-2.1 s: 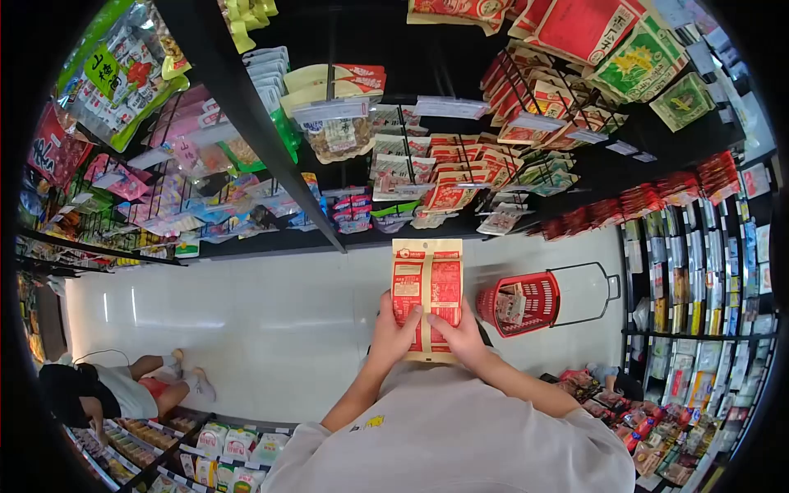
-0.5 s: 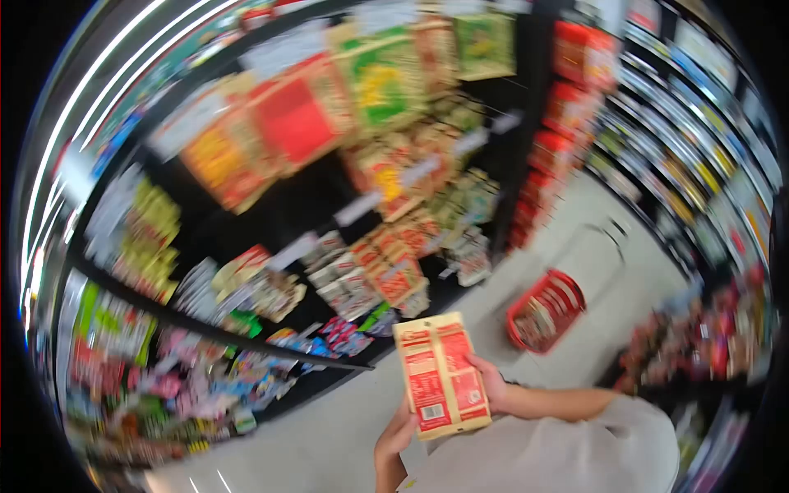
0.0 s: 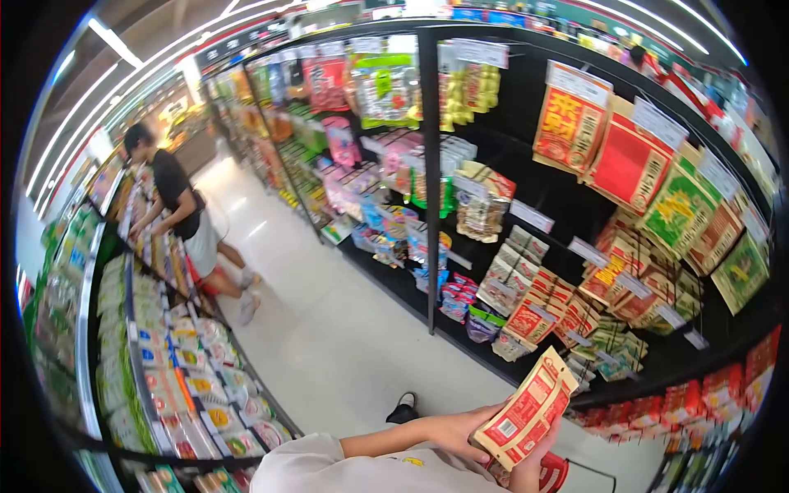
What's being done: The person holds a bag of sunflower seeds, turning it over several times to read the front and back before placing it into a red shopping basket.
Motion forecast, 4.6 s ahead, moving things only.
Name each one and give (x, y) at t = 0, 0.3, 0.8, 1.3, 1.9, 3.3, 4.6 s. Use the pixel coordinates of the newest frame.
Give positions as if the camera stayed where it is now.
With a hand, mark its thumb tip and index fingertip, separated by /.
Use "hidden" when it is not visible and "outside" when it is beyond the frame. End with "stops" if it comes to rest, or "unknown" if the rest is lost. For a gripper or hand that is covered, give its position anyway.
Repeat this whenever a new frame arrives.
red and tan sunflower seed bag: (526, 410) (508, 400) (488, 392) (520, 386) (542, 342) (520, 349) (551, 349)
left hand: (487, 459)/(516, 402) (475, 450)/(489, 398) (437, 436)/(468, 387) (496, 404)/(505, 368) (522, 354)/(525, 326) (490, 337)/(495, 333) (498, 300)/(500, 302)
right hand: (558, 414)/(539, 395) (544, 398)/(520, 384) (513, 407)/(503, 396) (535, 401)/(521, 390) (552, 362)/(549, 353) (540, 363)/(530, 351) (568, 366)/(564, 345)

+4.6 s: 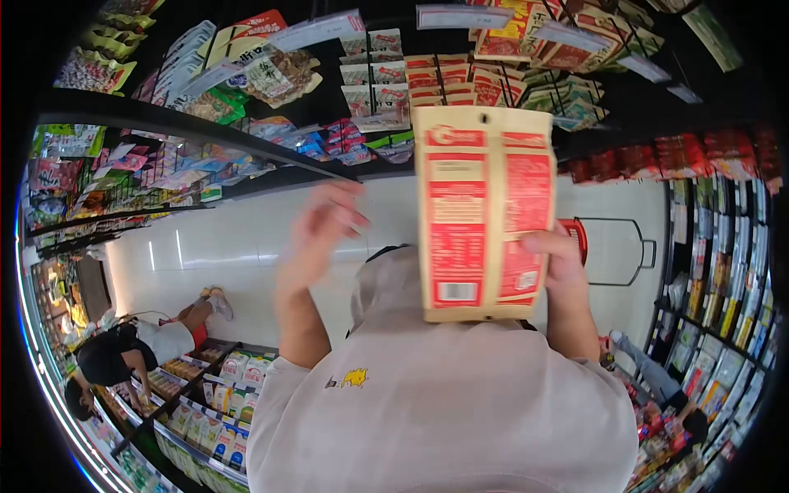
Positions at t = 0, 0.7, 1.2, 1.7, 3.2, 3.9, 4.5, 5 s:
red and tan sunflower seed bag: (485, 216) (565, 186) (584, 164) (559, 155) (500, 130) (505, 133) (513, 138) (515, 135)
left hand: (347, 210)/(354, 204) (396, 146)/(398, 145) (541, 145)/(531, 142) (515, 148)/(521, 158) (426, 116)/(460, 138) (434, 124)/(468, 142) (444, 122)/(477, 140) (451, 121)/(483, 142)
right hand: (528, 241)/(503, 192) (609, 203)/(573, 161) (624, 196)/(590, 153) (610, 182)/(568, 138) (553, 148)/(510, 110) (562, 153)/(516, 112) (566, 156)/(521, 117) (568, 153)/(522, 116)

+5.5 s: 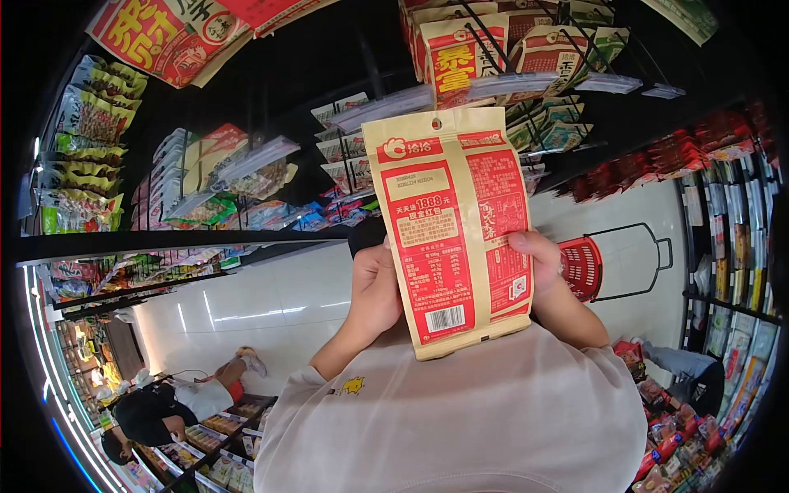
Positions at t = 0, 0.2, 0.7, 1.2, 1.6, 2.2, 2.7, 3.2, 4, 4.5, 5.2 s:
red and tan sunflower seed bag: (452, 234) (449, 234) (454, 225) (456, 223) (457, 221) (460, 223) (457, 226) (458, 229) (470, 227) (464, 230) (453, 234)
left hand: (390, 243)/(429, 259) (389, 244)/(426, 260) (385, 235)/(422, 258) (391, 232)/(424, 236) (397, 227)/(436, 253) (399, 254)/(428, 247) (398, 264)/(433, 255) (408, 261)/(438, 265) (418, 261)/(444, 247) (422, 271)/(436, 257) (418, 282)/(438, 271)

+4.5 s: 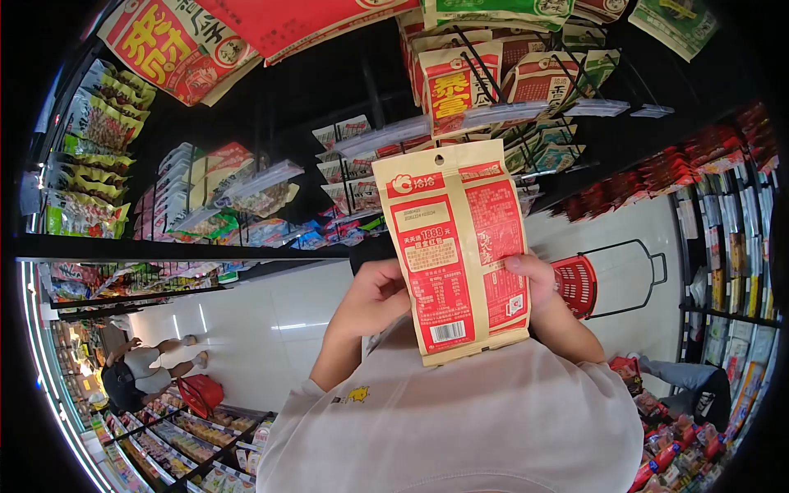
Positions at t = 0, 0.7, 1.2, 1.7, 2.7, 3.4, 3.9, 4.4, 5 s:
red and tan sunflower seed bag: (456, 253) (445, 256) (441, 257) (441, 251) (439, 254) (431, 257) (431, 252) (433, 247) (440, 246)
left hand: (417, 290)/(430, 277) (412, 300)/(432, 291) (407, 294)/(428, 288) (402, 292)/(418, 274) (408, 298)/(424, 274) (402, 301)/(416, 280) (399, 295)/(413, 276) (397, 293)/(414, 286) (413, 293)/(428, 282)
right hand: (509, 262)/(467, 226) (502, 267)/(458, 228) (497, 266)/(454, 230) (496, 262)/(454, 225) (496, 266)/(455, 227) (486, 265)/(445, 228) (486, 259)/(446, 225) (486, 255)/(448, 221) (495, 257)/(454, 221)

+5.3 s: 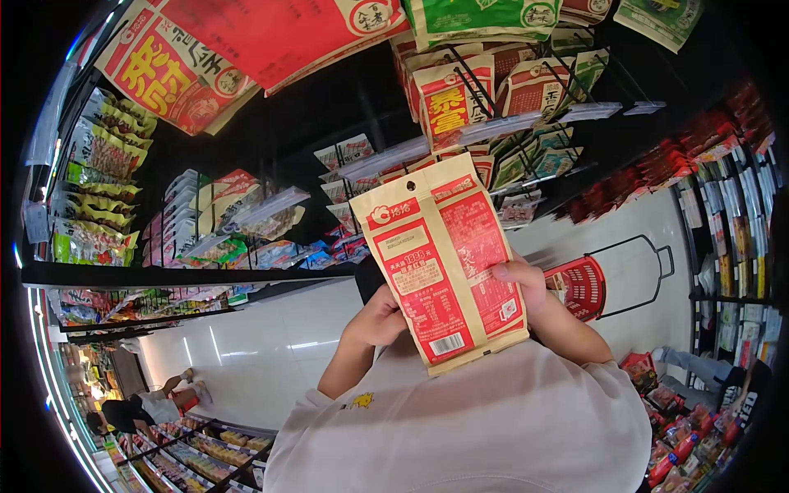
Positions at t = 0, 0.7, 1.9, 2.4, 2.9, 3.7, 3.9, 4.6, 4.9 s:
red and tan sunflower seed bag: (444, 264) (451, 255) (462, 249) (439, 255) (444, 252) (445, 266) (439, 269) (443, 271) (436, 270)
left hand: (422, 306)/(435, 294) (409, 292)/(433, 282) (405, 271)/(431, 263) (393, 285)/(424, 272) (384, 261)/(417, 248) (395, 274)/(420, 265) (390, 279)/(416, 269) (388, 280)/(417, 273) (381, 278)/(410, 271)

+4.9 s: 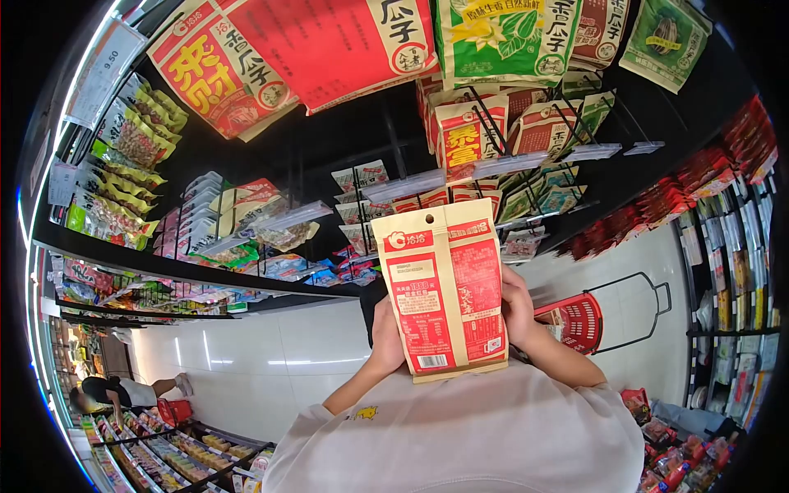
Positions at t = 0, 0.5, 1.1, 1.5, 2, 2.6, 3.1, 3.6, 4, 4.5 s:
right hand: (498, 281)/(477, 278) (498, 281)/(474, 267) (475, 284)/(468, 268) (470, 291)/(464, 278) (472, 294)/(465, 281) (472, 295)/(466, 282) (473, 296)/(466, 276) (468, 300)/(460, 282) (468, 291)/(463, 271) (467, 294)/(459, 280)

